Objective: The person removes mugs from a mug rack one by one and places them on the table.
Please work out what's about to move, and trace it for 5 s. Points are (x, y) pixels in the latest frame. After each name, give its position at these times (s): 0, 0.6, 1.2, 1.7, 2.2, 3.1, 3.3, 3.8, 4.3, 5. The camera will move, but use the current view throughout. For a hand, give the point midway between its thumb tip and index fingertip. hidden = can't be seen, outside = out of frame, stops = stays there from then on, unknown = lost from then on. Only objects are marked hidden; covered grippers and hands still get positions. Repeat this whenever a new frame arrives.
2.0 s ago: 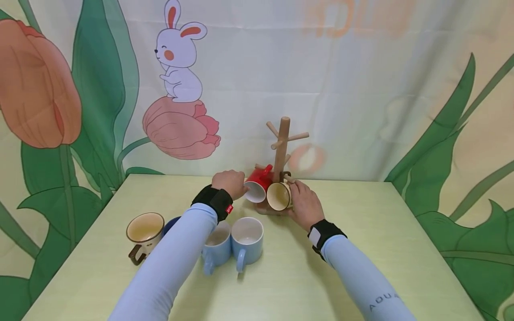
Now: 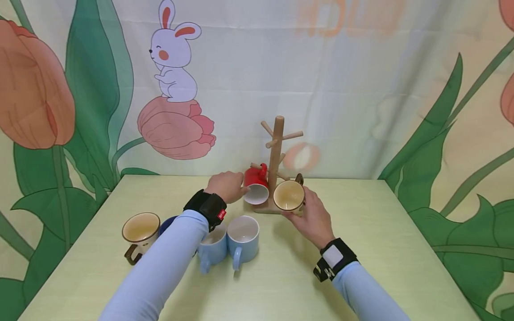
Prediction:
cream spotted mug with brown handle: (290, 197) (287, 204) (287, 218) (289, 222) (289, 213) (285, 196) (285, 195) (251, 174) (208, 168) (130, 179)
left hand: (241, 185) (252, 187) (273, 199) (272, 202) (267, 201) (265, 197) (265, 196) (237, 181) (198, 175) (126, 191)
right hand: (281, 195) (278, 198) (278, 208) (281, 211) (289, 200) (298, 205) (296, 208) (291, 212) (291, 226) (294, 228)

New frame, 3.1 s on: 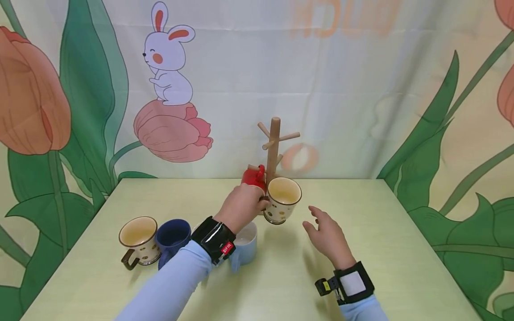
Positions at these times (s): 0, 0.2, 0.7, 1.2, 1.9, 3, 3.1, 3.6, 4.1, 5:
cream spotted mug with brown handle: (282, 200) (281, 199) (247, 178) (204, 172) (126, 184) (106, 237) stops
left hand: (261, 201) (262, 200) (233, 184) (193, 179) (121, 196) (107, 244) (109, 244) (107, 250) (108, 249) (158, 210)
right hand: (296, 208) (294, 211) (288, 215) (289, 229) stops

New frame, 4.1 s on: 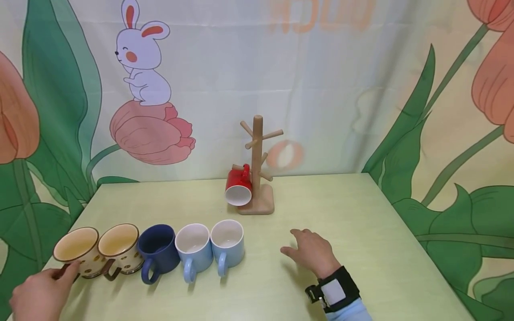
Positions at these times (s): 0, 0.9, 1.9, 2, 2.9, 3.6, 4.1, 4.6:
left hand: (86, 260) (138, 217) (207, 187) (208, 187) (223, 177) (233, 169) stops
right hand: (278, 233) (278, 231) (278, 219) (277, 216) (267, 190) (260, 182) (261, 180) (263, 177)

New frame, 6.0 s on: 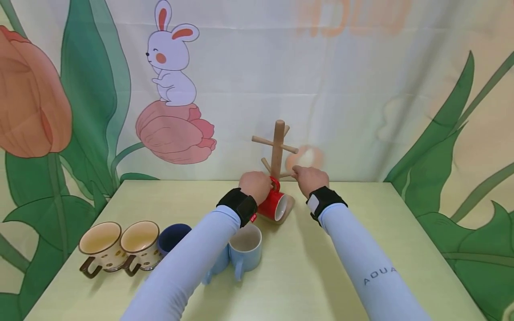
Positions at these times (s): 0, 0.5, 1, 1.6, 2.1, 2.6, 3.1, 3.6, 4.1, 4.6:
left hand: (262, 185) (263, 185) (264, 187) (247, 183) (241, 182) (242, 182) (245, 178) (250, 175) stops
right hand: (283, 173) (283, 172) (285, 173) (264, 188) (262, 188) (265, 193) (267, 191) (271, 191) (277, 194) (280, 186)

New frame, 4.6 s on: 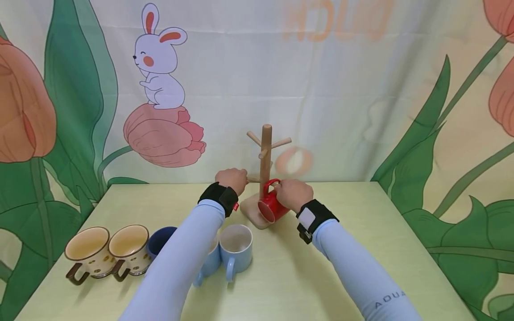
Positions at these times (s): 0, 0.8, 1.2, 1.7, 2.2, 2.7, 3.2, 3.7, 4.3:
red mug: (272, 203) (272, 203) (272, 203) (272, 203) (281, 199) (280, 198) (281, 197) (281, 197) (287, 196)
left hand: (241, 179) (244, 184) (242, 184) (239, 189) (230, 201) stops
right hand: (270, 188) (274, 183) (275, 183) (285, 186) (282, 191) (276, 191) (274, 190) (275, 190) (281, 188)

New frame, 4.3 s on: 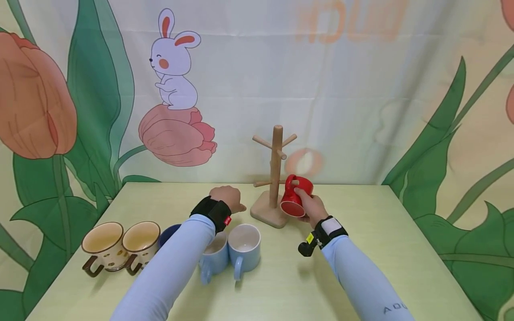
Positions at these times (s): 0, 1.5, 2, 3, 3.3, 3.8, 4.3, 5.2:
red mug: (296, 196) (303, 203) (294, 204) (293, 206) (293, 206) (294, 209) (291, 221) (283, 241)
left hand: (237, 203) (262, 195) (274, 199) (277, 207) (278, 204) (279, 209) (277, 222) (271, 244)
right hand: (290, 189) (298, 194) (289, 197) (287, 202) (286, 202) (298, 213) (313, 212) (306, 221)

